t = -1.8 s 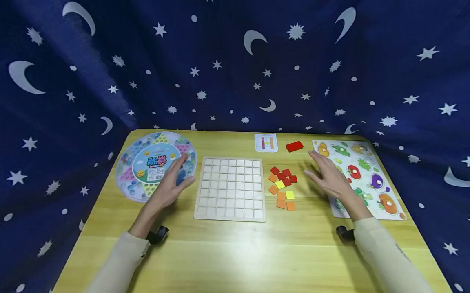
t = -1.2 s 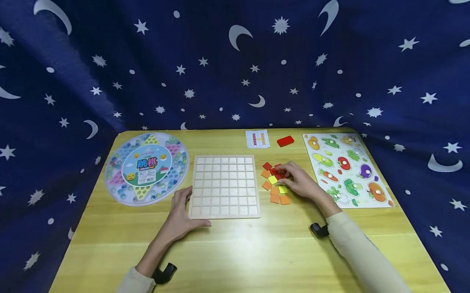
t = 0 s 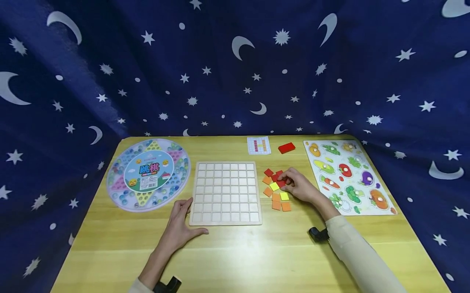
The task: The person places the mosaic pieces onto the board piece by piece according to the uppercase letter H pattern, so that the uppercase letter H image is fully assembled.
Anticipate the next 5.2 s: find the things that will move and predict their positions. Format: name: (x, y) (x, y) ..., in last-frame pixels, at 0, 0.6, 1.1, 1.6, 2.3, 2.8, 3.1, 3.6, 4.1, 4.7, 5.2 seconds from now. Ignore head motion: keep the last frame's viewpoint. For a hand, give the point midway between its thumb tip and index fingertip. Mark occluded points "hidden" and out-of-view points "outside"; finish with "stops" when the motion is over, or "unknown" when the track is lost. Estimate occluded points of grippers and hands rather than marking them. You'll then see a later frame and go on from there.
red square mosaic tile: (281, 183) (281, 183) (281, 184) (281, 183) (281, 182) (277, 180) (270, 179) (255, 179) (237, 175) (220, 171) (218, 171)
right hand: (286, 186) (285, 187) (285, 187) (285, 186) (285, 185) (281, 184) (274, 184) (259, 183) (241, 179) (224, 174) (221, 174)

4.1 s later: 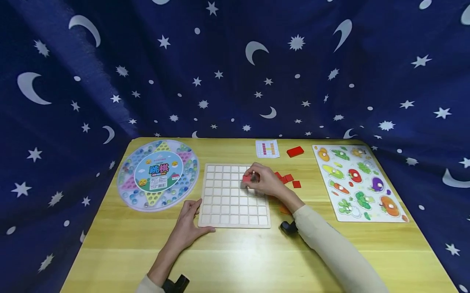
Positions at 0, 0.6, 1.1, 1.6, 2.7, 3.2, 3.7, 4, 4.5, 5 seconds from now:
red square mosaic tile: (247, 178) (230, 173) (227, 174) stops
right hand: (250, 182) (233, 176) (230, 176) (229, 177) (229, 178) (229, 178) (231, 178) (246, 176) (287, 175) (300, 182)

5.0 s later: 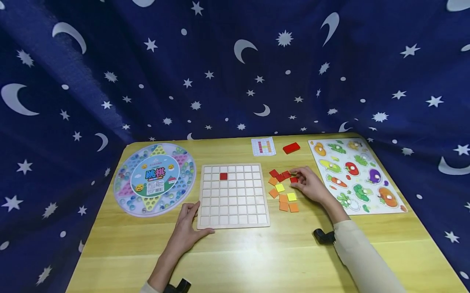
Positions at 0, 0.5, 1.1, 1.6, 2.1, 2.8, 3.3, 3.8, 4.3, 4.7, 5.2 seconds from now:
red square mosaic tile: (294, 180) (294, 180) (292, 180) (291, 179) (290, 178) (291, 178) (286, 177) (267, 174) (248, 175) (235, 177) (225, 183)
right hand: (297, 179) (300, 181) (299, 182) (298, 181) (298, 180) (297, 181) (293, 179) (273, 177) (254, 178) (241, 180) (231, 185)

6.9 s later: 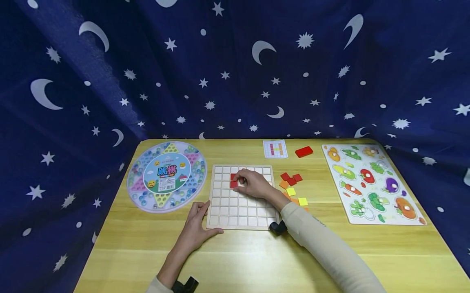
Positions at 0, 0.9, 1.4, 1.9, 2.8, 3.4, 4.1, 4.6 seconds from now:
right hand: (238, 188) (238, 188) (241, 189) (265, 184) (303, 179) stops

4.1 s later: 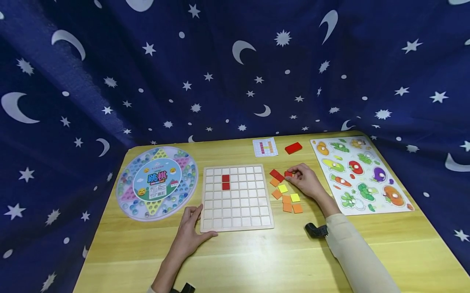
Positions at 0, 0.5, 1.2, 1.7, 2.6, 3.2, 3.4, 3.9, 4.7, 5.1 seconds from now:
red square mosaic tile: (288, 173) (288, 174) (288, 173) (288, 174) (288, 174) (274, 173) (267, 172) (249, 177) (226, 191) (226, 194)
right hand: (293, 176) (293, 176) (292, 176) (292, 177) (292, 176) (279, 176) (270, 175) (253, 180) (229, 195) (229, 197)

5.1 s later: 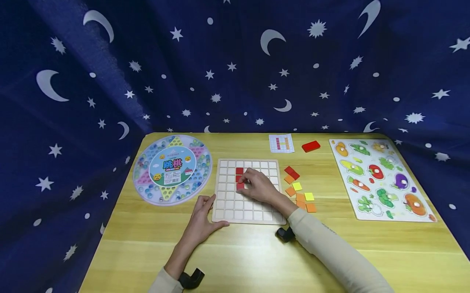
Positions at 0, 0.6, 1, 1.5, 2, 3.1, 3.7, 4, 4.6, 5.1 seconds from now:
right hand: (243, 190) (242, 190) (242, 190) (243, 189) (244, 190) (300, 175) (304, 176) stops

